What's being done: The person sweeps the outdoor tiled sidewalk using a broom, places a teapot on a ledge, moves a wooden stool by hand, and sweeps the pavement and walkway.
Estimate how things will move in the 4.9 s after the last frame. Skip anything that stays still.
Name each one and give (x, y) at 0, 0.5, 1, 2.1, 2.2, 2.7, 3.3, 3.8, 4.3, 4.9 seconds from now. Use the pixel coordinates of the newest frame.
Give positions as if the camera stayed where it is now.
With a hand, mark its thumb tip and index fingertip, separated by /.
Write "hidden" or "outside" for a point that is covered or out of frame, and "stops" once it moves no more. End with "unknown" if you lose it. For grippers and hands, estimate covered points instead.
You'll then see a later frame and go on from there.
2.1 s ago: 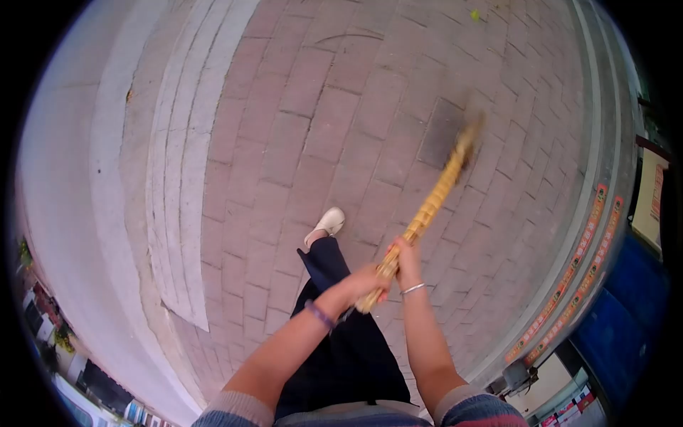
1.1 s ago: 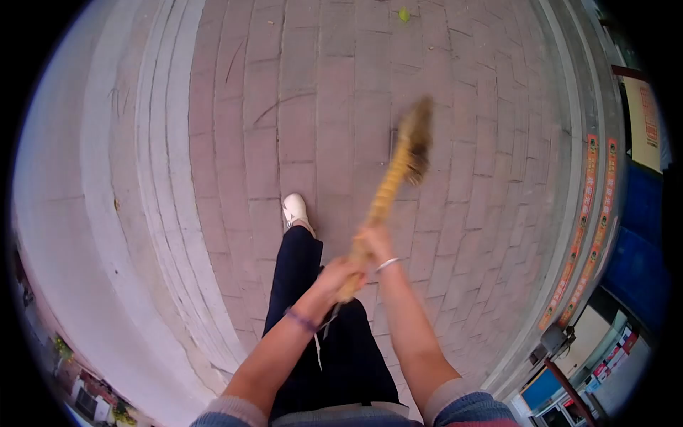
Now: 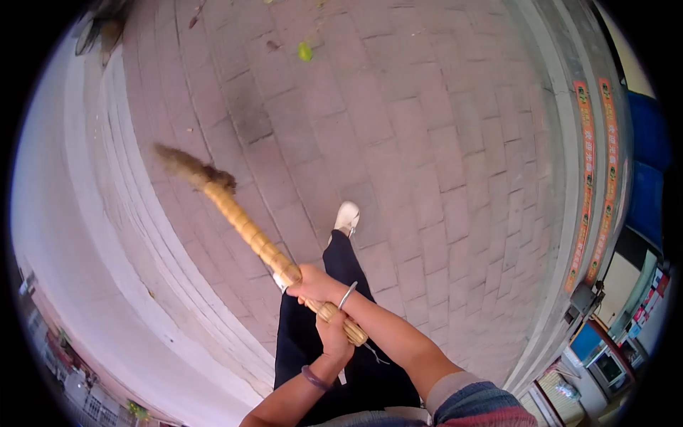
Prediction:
straw broom with yellow handle: (241, 222) (478, 162) (296, 138) outside outside outside outside outside outside outside
left hand: (343, 310)/(338, 302) (456, 222)/(454, 222) (413, 256)/(405, 243) (447, 36)/(445, 37) (440, 7)/(441, 11) outside outside outside outside outside
right hand: (291, 290)/(293, 285) (451, 183)/(449, 188) (351, 228)/(350, 220) (399, 12)/(402, 19) (407, 3)/(408, 8) outside outside outside outside outside

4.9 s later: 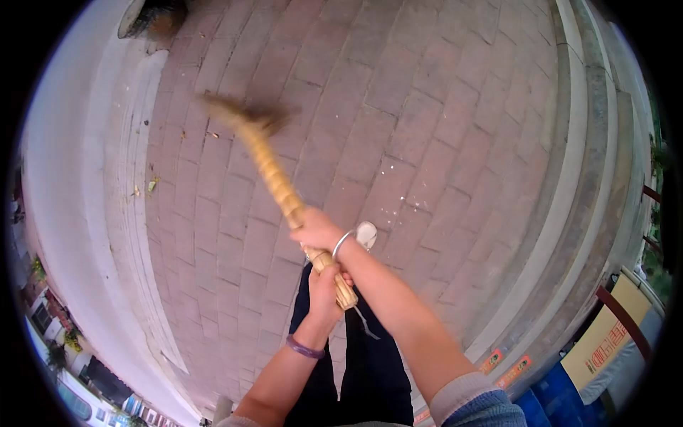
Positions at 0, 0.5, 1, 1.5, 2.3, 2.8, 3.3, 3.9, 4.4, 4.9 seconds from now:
straw broom with yellow handle: (273, 176) (418, 228) (276, 168) (326, 50) (151, 66) (123, 95) (125, 119) (129, 154) (89, 138) (65, 170)
left hand: (339, 264)/(340, 258) (371, 326)/(369, 320) (317, 335)/(311, 317) (322, 144)/(325, 144) (168, 95)/(173, 92) (123, 121)/(126, 120) (113, 183)/(120, 183) (104, 233)/(111, 234) (82, 207)/(88, 207) (61, 161)/(66, 166)
right hand: (294, 232)/(299, 229) (373, 279)/(376, 281) (279, 277)/(286, 268) (307, 108)/(311, 117) (164, 96)/(172, 96) (132, 118)/(137, 115) (125, 163)/(129, 164) (125, 207)/(129, 208) (90, 184)/(92, 185) (66, 177)/(67, 173)

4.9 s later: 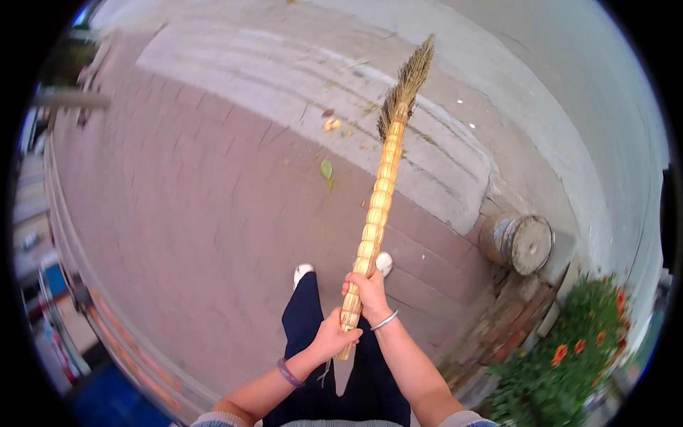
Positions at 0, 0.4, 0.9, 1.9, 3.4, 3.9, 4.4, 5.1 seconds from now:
straw broom with yellow handle: (383, 190) (274, 324) (333, 252) (321, 377) (415, 277) (458, 214) (523, 156) (437, 87)
left hand: (358, 330)/(350, 321) (331, 343)/(330, 341) (366, 345)/(360, 337) (391, 397)/(386, 394) (501, 301)/(496, 296) (536, 271)/(529, 268) (549, 213)/(544, 211) (480, 132)/(476, 133)
right hand: (348, 274)/(353, 272) (300, 346)/(304, 347) (348, 300)/(351, 296) (357, 392)/(361, 390) (455, 299)/(457, 299) (492, 253)/(492, 254) (523, 188)/(523, 191) (450, 113)/(451, 117)

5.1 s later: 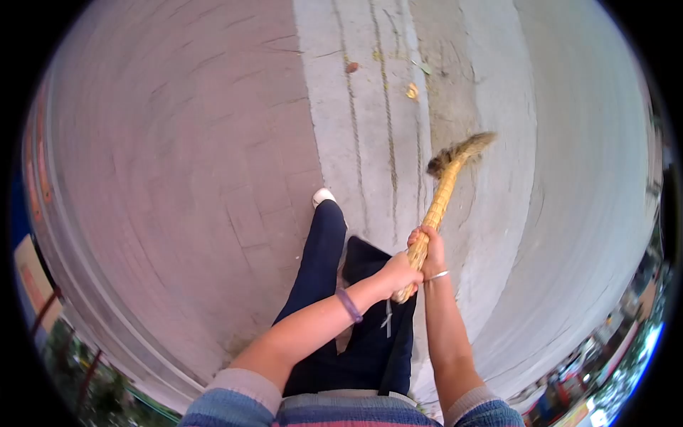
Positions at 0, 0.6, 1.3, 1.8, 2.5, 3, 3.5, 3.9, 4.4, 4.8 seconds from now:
straw broom with yellow handle: (441, 200) (339, 139) (386, 274) (483, 211) (509, 104) (504, 53) (427, 56) outside outside outside
left hand: (420, 281)/(417, 277) (438, 203)/(419, 206) (462, 251)/(452, 255) (541, 238)/(532, 236) (566, 161)/(556, 162) (551, 95)/(543, 95) (509, 72)/(500, 78) (513, 25)/(500, 27) outside outside
right hand: (423, 225)/(420, 228) (381, 175)/(382, 179) (419, 269)/(422, 268) (508, 229)/(508, 226) (536, 143)/(531, 141) (516, 78)/(513, 81) (471, 67)/(472, 72) (472, 10)/(469, 12) outside outside

